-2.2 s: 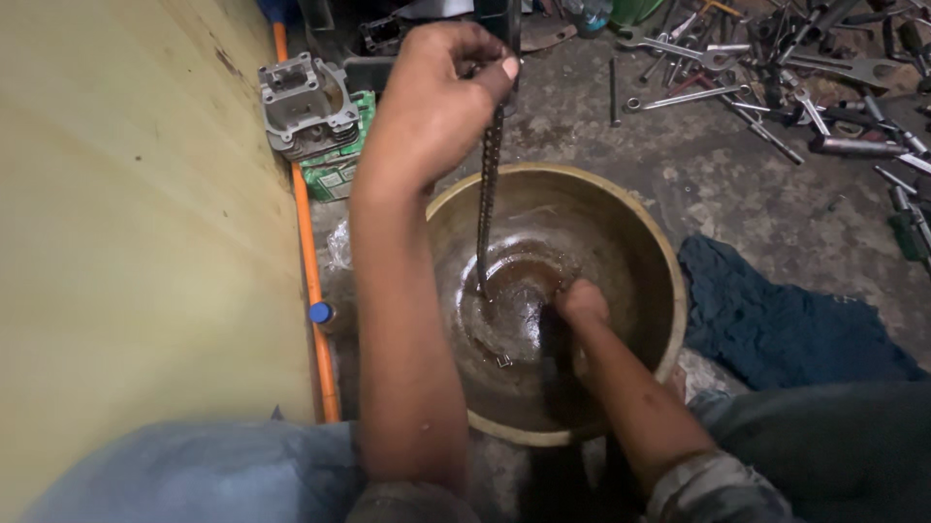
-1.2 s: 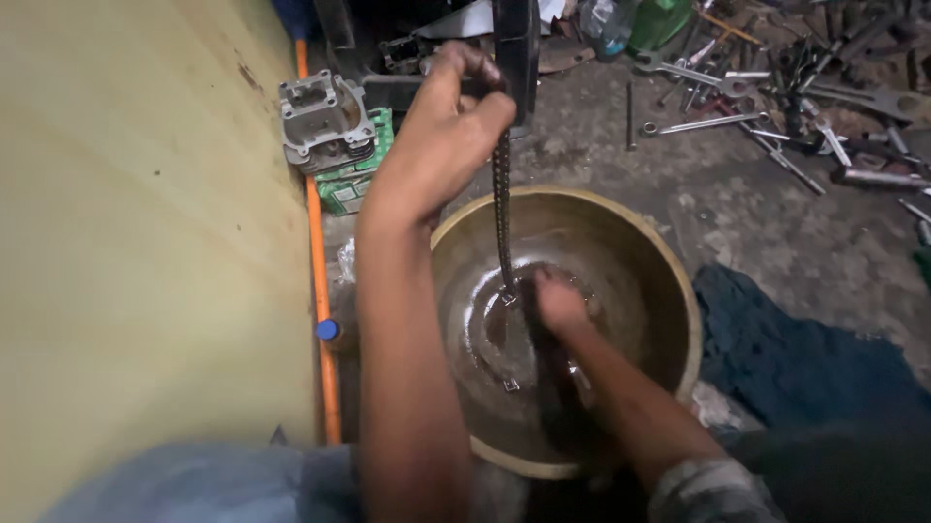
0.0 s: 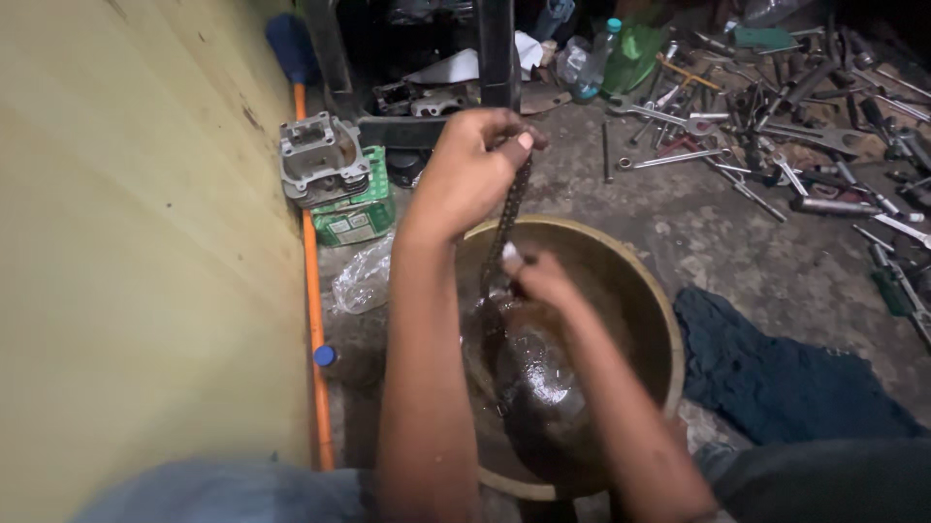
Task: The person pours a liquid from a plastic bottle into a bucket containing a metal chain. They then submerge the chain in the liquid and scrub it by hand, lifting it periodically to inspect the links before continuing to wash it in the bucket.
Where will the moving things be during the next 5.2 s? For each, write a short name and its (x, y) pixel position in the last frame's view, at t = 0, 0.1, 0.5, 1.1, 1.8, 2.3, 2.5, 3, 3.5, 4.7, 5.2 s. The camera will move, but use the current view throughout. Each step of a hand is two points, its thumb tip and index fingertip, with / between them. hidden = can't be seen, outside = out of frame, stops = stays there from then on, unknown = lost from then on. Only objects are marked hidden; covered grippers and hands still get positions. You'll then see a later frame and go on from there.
dark metal chain: (508, 221) (515, 226) (490, 240) (477, 245) (503, 220) (498, 222) (500, 216) (498, 221) (502, 279) (532, 277) (506, 266)
small scrub brush: (508, 260) (515, 273) (515, 206) (514, 209) (511, 278) (485, 297) (481, 298) (525, 288) (524, 289) (561, 253) (574, 251)
left hand: (530, 139)/(538, 138) (532, 138)/(539, 134) (513, 132)/(517, 133) (511, 126)/(515, 122) (522, 116)/(531, 113) (529, 119)/(542, 120) (533, 110)/(536, 108) (487, 103)/(483, 115) (490, 214)/(490, 223) (533, 253)/(533, 249) (516, 237)/(520, 217)
right hand: (504, 260)/(508, 254) (510, 266)/(507, 269) (519, 207)/(513, 215) (514, 196)/(516, 201) (516, 261)/(511, 273) (480, 280)/(474, 293) (471, 295)/(468, 290) (524, 275)/(514, 262) (515, 278)/(512, 265) (556, 247)/(553, 245) (566, 241)/(561, 241)

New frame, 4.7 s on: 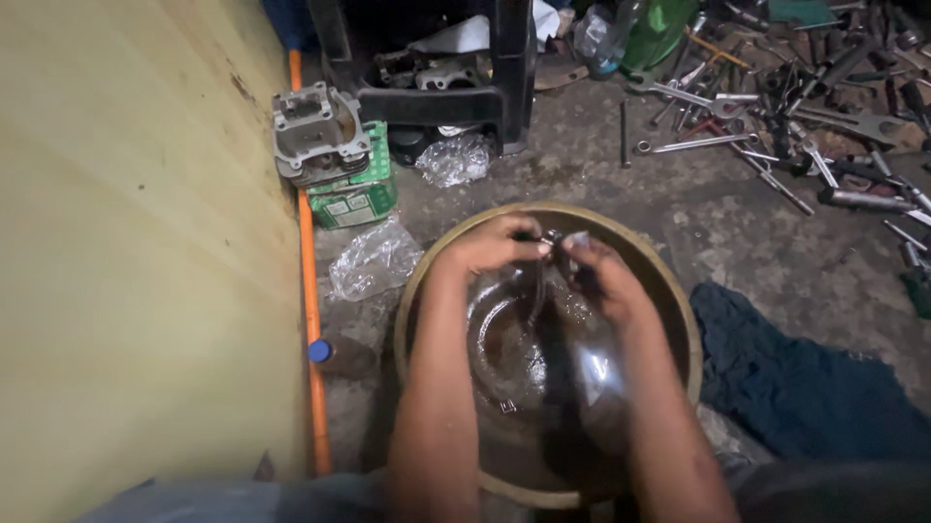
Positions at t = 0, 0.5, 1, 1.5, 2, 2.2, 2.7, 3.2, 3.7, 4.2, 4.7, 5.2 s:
dark metal chain: (543, 276) (516, 265) (515, 320) (520, 313) (515, 305) (514, 313) (508, 311) (504, 318) (504, 309) (509, 318) (503, 314) (502, 313)
small scrub brush: (575, 251) (589, 249) (581, 279) (572, 298) (569, 298) (566, 302) (542, 323) (516, 317) (530, 292) (519, 316) (533, 302) (527, 309)
left hand: (546, 251)/(545, 247) (528, 234)/(533, 211) (525, 324)/(531, 301) (518, 327)/(505, 320) (506, 312)/(497, 310) (504, 326)/(499, 320) stops
right hand: (570, 244)/(566, 242) (582, 239)/(576, 237) (574, 282)/(577, 281) (568, 306)/(575, 289) (564, 304)/(576, 287) (565, 315)/(575, 297) (536, 318)/(539, 307) (516, 324)/(520, 294) (530, 304)/(534, 288) (515, 319)/(516, 294) (526, 304)/(531, 295) (533, 312)/(530, 294)

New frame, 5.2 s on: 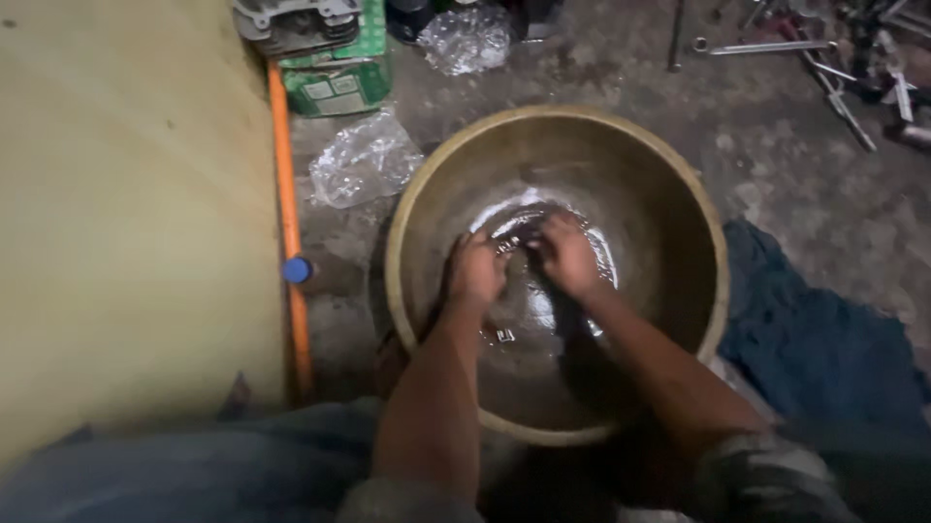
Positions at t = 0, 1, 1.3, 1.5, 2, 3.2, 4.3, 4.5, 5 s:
small scrub brush: (538, 243) (556, 223) (541, 232) (571, 225) (555, 225) (524, 243) (561, 231) (561, 225) (554, 233)
right hand: (544, 246)/(544, 226) (552, 231)/(558, 213) (542, 244)/(550, 212) (568, 239)/(570, 220) (542, 234)/(547, 224) (527, 241)/(540, 228) (550, 233)/(567, 226) (556, 231)/(566, 217) (565, 238)/(557, 226)

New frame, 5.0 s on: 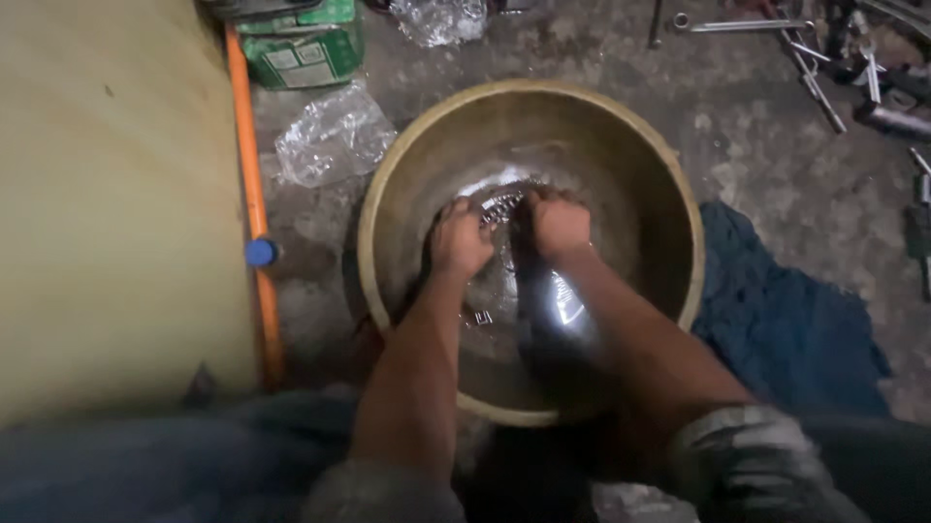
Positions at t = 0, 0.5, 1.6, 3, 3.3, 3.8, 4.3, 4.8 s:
small scrub brush: (532, 209) (522, 323) (546, 287) (517, 262) (566, 272) (504, 306) (521, 218) (543, 184)
right hand: (543, 214)/(536, 202) (517, 331)/(527, 323) (553, 300)/(554, 294) (532, 295)/(517, 278) (578, 277)/(580, 274) (510, 325)/(510, 314) (520, 221)/(526, 206) (546, 194)/(550, 164)

